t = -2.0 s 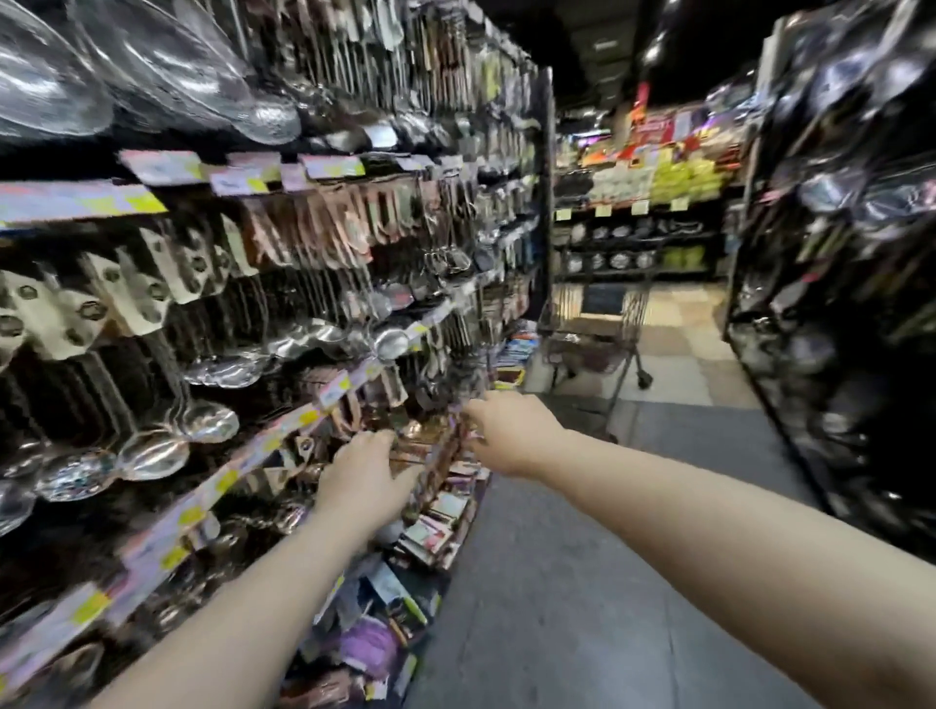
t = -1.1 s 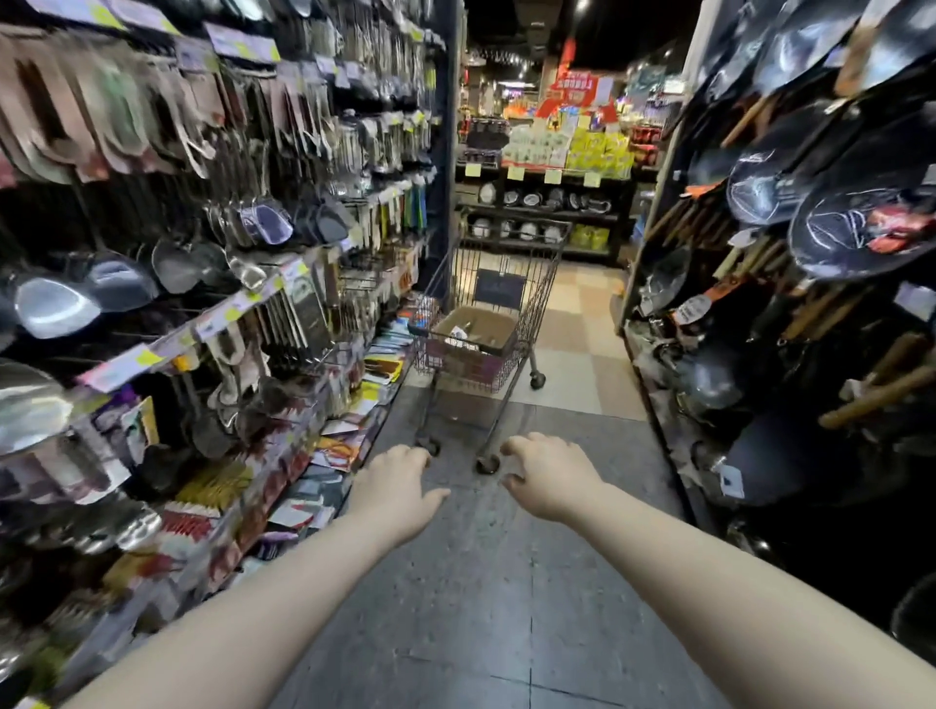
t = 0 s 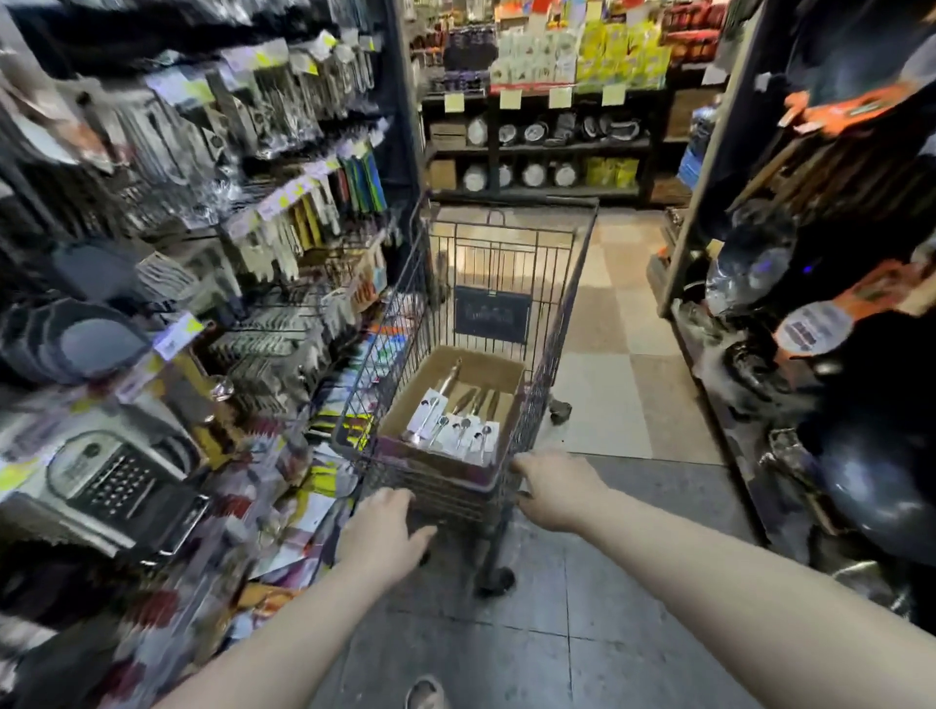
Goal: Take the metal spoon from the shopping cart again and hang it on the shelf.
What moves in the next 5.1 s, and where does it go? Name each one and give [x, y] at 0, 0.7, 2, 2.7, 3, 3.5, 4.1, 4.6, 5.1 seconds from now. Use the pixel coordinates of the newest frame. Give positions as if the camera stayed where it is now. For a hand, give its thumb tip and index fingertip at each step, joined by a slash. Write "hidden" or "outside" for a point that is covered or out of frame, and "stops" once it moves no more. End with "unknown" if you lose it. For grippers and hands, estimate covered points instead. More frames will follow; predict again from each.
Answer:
steel ladle with card sleeve: [484, 437] [484, 437] [481, 432] [477, 406] [472, 403] [457, 338] [424, 281] [252, 369] hidden
steel ladle with card sleeve: [430, 409] [430, 409] [430, 409] [436, 415] [436, 409] [414, 354] [363, 309] [160, 464] hidden
left hand: [436, 523]/[411, 498] [425, 399]/[415, 393] [462, 435]/[447, 428] [439, 417]/[429, 421] [431, 404]/[432, 413] [422, 349]/[414, 361] [366, 313]/[365, 311] [167, 450]/[142, 467] unknown
right hand: [511, 490]/[512, 471] [484, 399]/[485, 396] [481, 431]/[484, 434] [478, 404]/[480, 404] [469, 400]/[472, 400] [457, 337]/[459, 334] [414, 278]/[414, 280] [209, 353]/[196, 370] unknown

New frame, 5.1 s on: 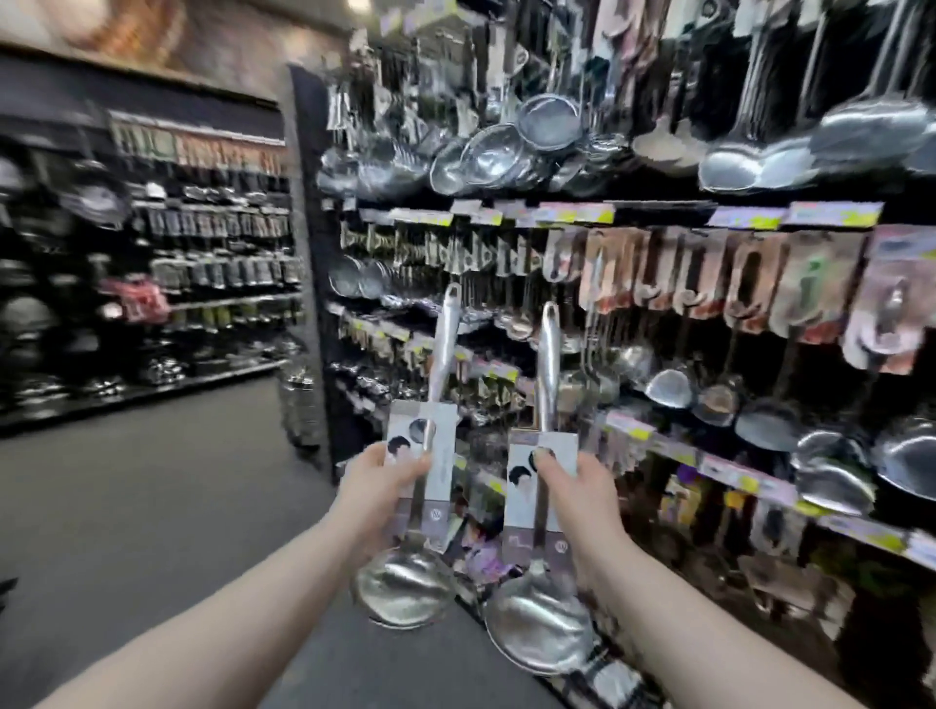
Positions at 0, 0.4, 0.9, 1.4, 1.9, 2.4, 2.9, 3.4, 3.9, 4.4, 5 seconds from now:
steel ladle with card sleeve: [543, 490] [358, 426] [313, 337] [294, 318] [321, 300] [360, 278] [359, 274] [361, 272] [380, 270] [391, 268] hidden
steel ladle with card sleeve: [424, 460] [277, 416] [264, 337] [252, 317] [291, 296] [336, 283] [349, 278] [354, 278] [352, 274] [356, 273] [361, 271]
left hand: [435, 459]/[426, 458] [282, 405]/[279, 406] [266, 330]/[266, 333] [253, 312]/[253, 313] [292, 288]/[294, 291] [335, 279]/[338, 281] [349, 275]/[352, 279] [353, 274]/[357, 276] [352, 271]/[354, 272] [355, 271]/[357, 272] [364, 273]/[364, 272]
right hand: [538, 453]/[535, 454] [350, 396]/[354, 400] [308, 319]/[308, 320] [290, 301]/[292, 304] [320, 285]/[323, 287] [360, 265]/[364, 268] [361, 265]/[362, 268] [364, 261]/[366, 262] [381, 260]/[384, 262] [389, 259]/[402, 258] [370, 239]/[373, 237]

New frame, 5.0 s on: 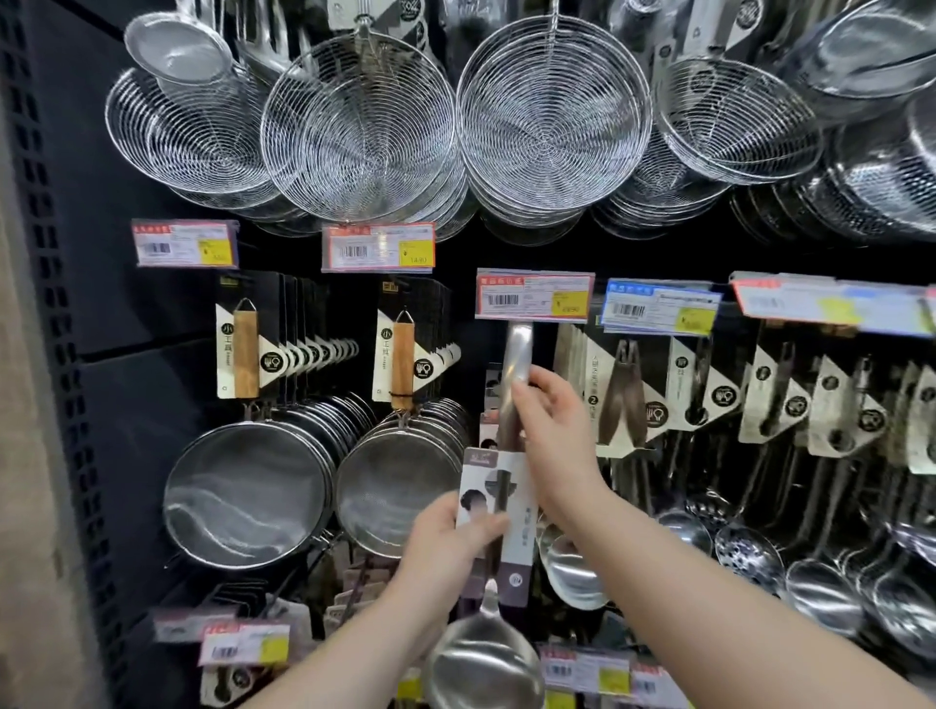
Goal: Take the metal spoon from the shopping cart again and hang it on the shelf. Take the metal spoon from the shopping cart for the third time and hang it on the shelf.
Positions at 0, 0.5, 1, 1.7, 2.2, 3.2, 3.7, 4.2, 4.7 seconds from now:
steel ladle with card sleeve: [499, 515] [503, 497] [506, 454] [502, 460] [512, 455] hidden hidden hidden hidden
left hand: [503, 518]/[503, 514] [506, 495]/[508, 491] [465, 476]/[452, 462] [432, 485]/[429, 477] [773, 666]/[757, 629] unknown
right hand: [515, 380]/[506, 366] [515, 372]/[516, 362] [513, 369]/[514, 354] [500, 405]/[515, 387] [885, 697]/[884, 652] unknown

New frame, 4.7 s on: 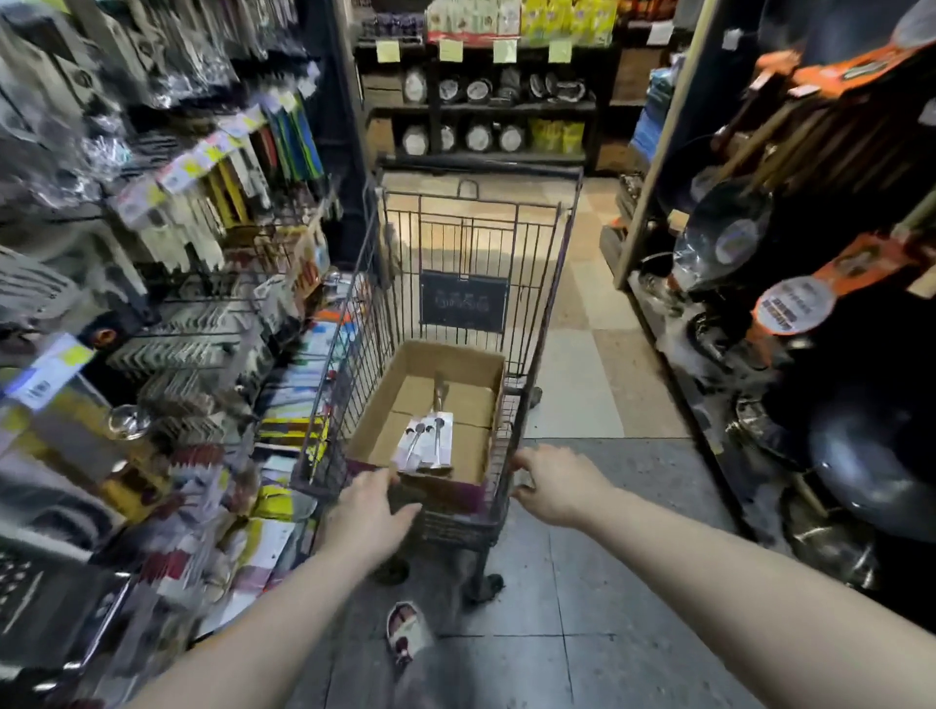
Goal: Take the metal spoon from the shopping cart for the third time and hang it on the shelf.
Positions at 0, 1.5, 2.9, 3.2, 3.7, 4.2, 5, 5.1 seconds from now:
steel ladle with card sleeve: [437, 439] [442, 440] [396, 310] [305, 392] hidden hidden hidden hidden
steel ladle with card sleeve: [414, 440] [422, 437] [329, 342] [230, 497] hidden hidden hidden hidden
left hand: [417, 503]/[393, 485] [430, 434]/[414, 431] [328, 327]/[328, 325] [212, 455]/[198, 470] unknown
right hand: [511, 486]/[509, 469] [428, 413]/[438, 417] [360, 279]/[366, 280] [232, 350]/[237, 365] unknown

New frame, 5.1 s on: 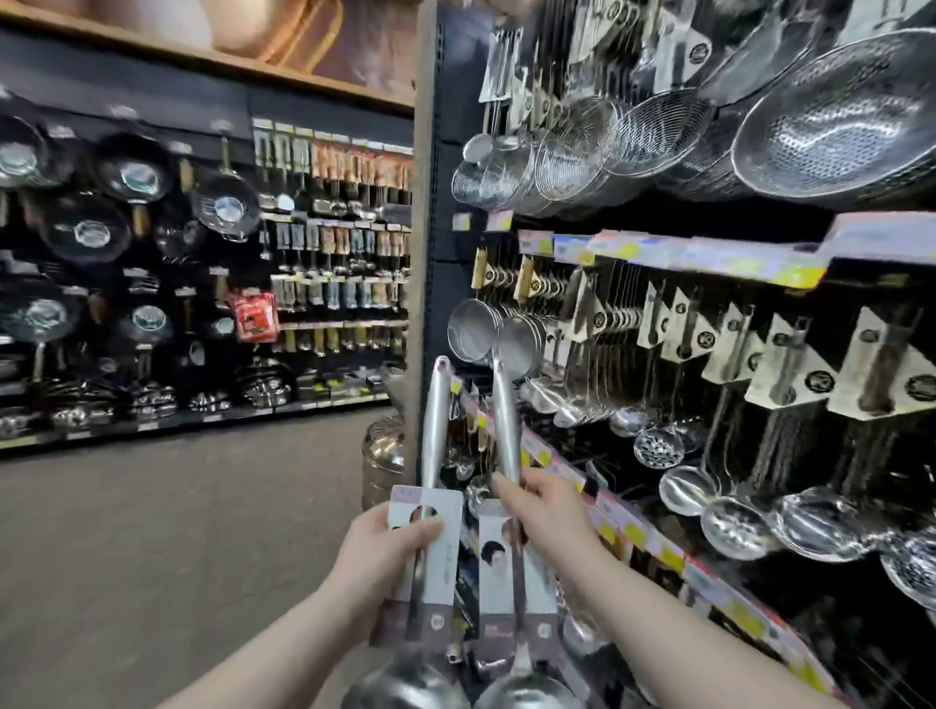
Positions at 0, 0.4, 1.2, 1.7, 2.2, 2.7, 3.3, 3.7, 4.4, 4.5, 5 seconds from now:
steel ladle with card sleeve: [516, 563] [456, 440] [516, 353] [513, 349] [502, 336] [536, 339] [523, 327] hidden hidden hidden hidden
steel ladle with card sleeve: [423, 556] [393, 434] [472, 365] [478, 353] [483, 354] [486, 350] [493, 344] [506, 335] [513, 337] [514, 338] [529, 340]
left hand: [440, 523]/[439, 518] [406, 414]/[409, 412] [484, 354]/[485, 354] [487, 339]/[499, 348] [494, 345]/[498, 346] [495, 341]/[499, 342] [505, 342]/[509, 338] [511, 341]/[515, 346] [516, 341]/[519, 349] [518, 343]/[520, 350] [526, 338]/[530, 345]
right hand: [492, 475]/[505, 498] [462, 388]/[464, 400] [520, 313]/[522, 325] [523, 310]/[520, 321] [518, 300]/[507, 307] [547, 304]/[544, 309] [516, 291]/[510, 297] [527, 278]/[521, 280] [533, 276]/[528, 284] [534, 277]/[530, 285] [552, 284]/[550, 292]

